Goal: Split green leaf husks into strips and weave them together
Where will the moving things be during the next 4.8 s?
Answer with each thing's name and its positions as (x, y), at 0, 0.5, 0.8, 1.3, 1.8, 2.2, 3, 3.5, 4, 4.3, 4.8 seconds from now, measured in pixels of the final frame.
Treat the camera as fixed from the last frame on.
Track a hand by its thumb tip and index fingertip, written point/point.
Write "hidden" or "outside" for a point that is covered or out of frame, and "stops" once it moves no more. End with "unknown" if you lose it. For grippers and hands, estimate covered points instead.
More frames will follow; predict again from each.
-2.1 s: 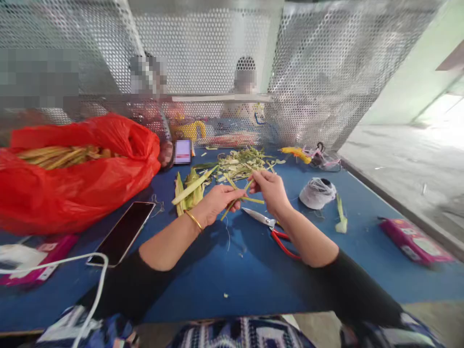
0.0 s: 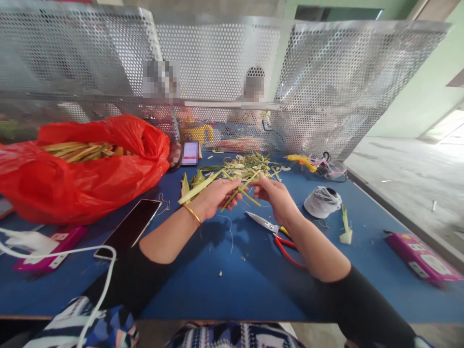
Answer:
woven green leaf strips: (241, 189) (245, 200) (241, 185) (236, 184) (239, 182) (237, 186) (240, 186) (248, 211) (244, 205) (241, 195) (240, 189)
left hand: (245, 179)/(243, 192) (258, 201)/(249, 207) (246, 184)/(246, 186) (245, 186)/(242, 184) (235, 180)/(243, 181) (245, 187)/(244, 187) (245, 189)/(244, 189) (257, 204)/(255, 214) (247, 193)/(248, 200) (242, 191)/(244, 195) (242, 188)/(244, 189)
right hand: (256, 173)/(251, 189) (249, 186)/(253, 196) (261, 174)/(258, 182) (240, 193)/(242, 206) (252, 187)/(252, 197) (240, 199)/(243, 209) (245, 193)/(247, 200) (249, 186)/(251, 189) (249, 192)/(245, 197) (246, 191)/(244, 196) (236, 201)/(231, 203)

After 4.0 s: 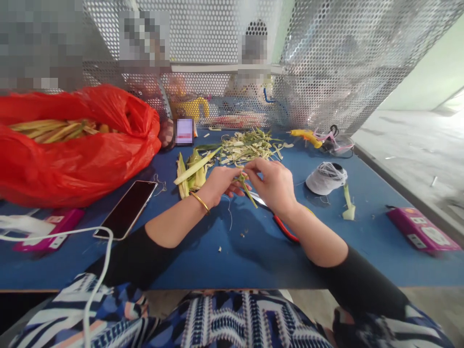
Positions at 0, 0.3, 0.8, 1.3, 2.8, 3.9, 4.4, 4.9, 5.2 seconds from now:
woven green leaf strips: (244, 184) (240, 173) (238, 167) (245, 171) (245, 169) (243, 165) (243, 168) stops
left hand: (246, 171)/(247, 178) (241, 169)/(243, 172) (241, 166)/(243, 167) (245, 168)/(248, 169) (248, 178)/(250, 179) (244, 167)/(244, 169) (243, 172)/(247, 172) stops
right hand: (248, 170)/(245, 175) (245, 168)/(243, 174) (235, 180)/(229, 182) (248, 166)/(253, 176) (248, 170)/(252, 174) (249, 163)/(250, 159) (246, 166)/(248, 170) (250, 166)/(247, 167) (249, 169)/(249, 172)

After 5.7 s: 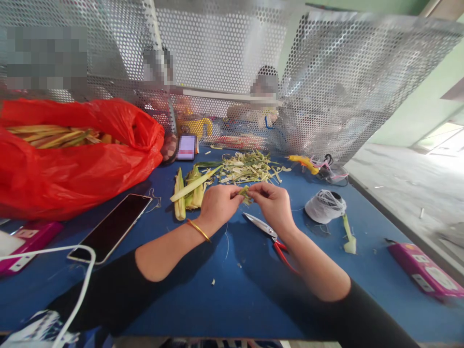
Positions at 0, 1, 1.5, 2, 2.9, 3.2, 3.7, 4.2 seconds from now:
woven green leaf strips: (245, 193) (251, 209) (253, 206) (247, 197) (239, 187) (242, 187) (241, 185) (238, 181)
left hand: (243, 198)/(247, 195) (250, 215)/(244, 221) (264, 213)/(244, 222) (254, 201)/(246, 211) (246, 182)/(244, 188) (246, 184)/(245, 192) (247, 187)/(248, 193) (249, 180)/(244, 183)
right hand: (248, 192)/(247, 194) (252, 192)/(254, 199) (250, 192)/(253, 199) (251, 187)/(256, 196) (235, 196)/(232, 204) (234, 194)/(238, 204) (238, 197)/(242, 201) (242, 200)/(247, 206)

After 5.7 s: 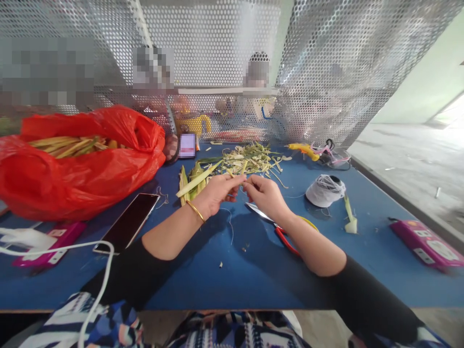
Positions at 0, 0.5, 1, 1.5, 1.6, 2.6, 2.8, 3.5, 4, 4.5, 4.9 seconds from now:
woven green leaf strips: (240, 177) (241, 183) (247, 189) (246, 191) (251, 203) (245, 193) (246, 194) (242, 174) (240, 171) (237, 181) (232, 201)
left hand: (248, 174)/(240, 185) (250, 178)/(238, 187) (258, 186)/(249, 195) (257, 196)/(253, 204) (254, 197)/(253, 205) (256, 185)/(249, 199) (259, 192)/(251, 203) (250, 177)/(254, 180) (251, 174)/(250, 172) (238, 182)/(243, 183) (242, 203)/(234, 213)
right hand: (244, 184)/(248, 195) (245, 178)/(251, 193) (249, 176)/(256, 187) (250, 179)/(250, 185) (243, 186)/(247, 195) (246, 177)/(256, 188) (248, 178)/(260, 189) (239, 184)/(238, 194) (241, 188)/(242, 200) (253, 180)/(257, 181) (235, 210)/(239, 222)

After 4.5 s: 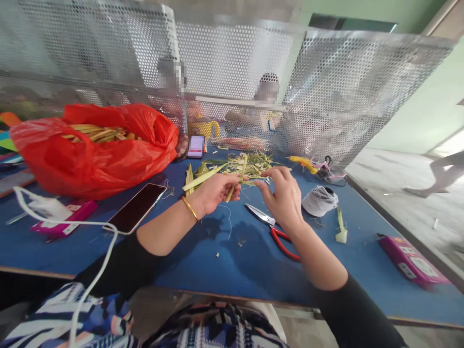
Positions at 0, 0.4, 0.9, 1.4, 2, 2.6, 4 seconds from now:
woven green leaf strips: (241, 179) (234, 197) (231, 199) (234, 212) (236, 224) (238, 216) (232, 199)
left hand: (241, 180)/(246, 181) (242, 200)/(234, 208) (236, 192)/(232, 205) (245, 208)/(238, 217) (245, 220)/(242, 225) (243, 212)/(239, 223) (234, 195)/(234, 200)
right hand: (255, 179)/(258, 182) (236, 206)/(238, 218) (235, 200)/(238, 218) (236, 199)/(241, 207) (231, 207)/(234, 210) (236, 201)/(239, 206) (233, 203)/(237, 211)

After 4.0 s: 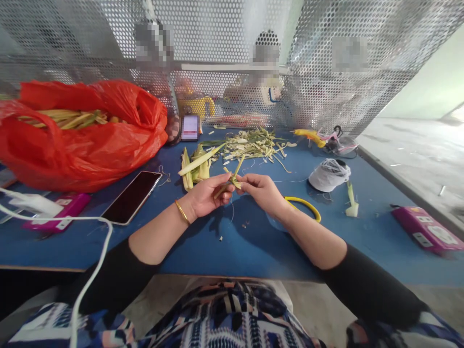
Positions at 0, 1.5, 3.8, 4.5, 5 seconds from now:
woven green leaf strips: (233, 180) (230, 182) (244, 178) stops
left hand: (235, 176)/(235, 181) (244, 186)/(234, 187) unknown
right hand: (235, 184)/(239, 193) (236, 187)/(235, 189) (263, 183)/(258, 184) stops

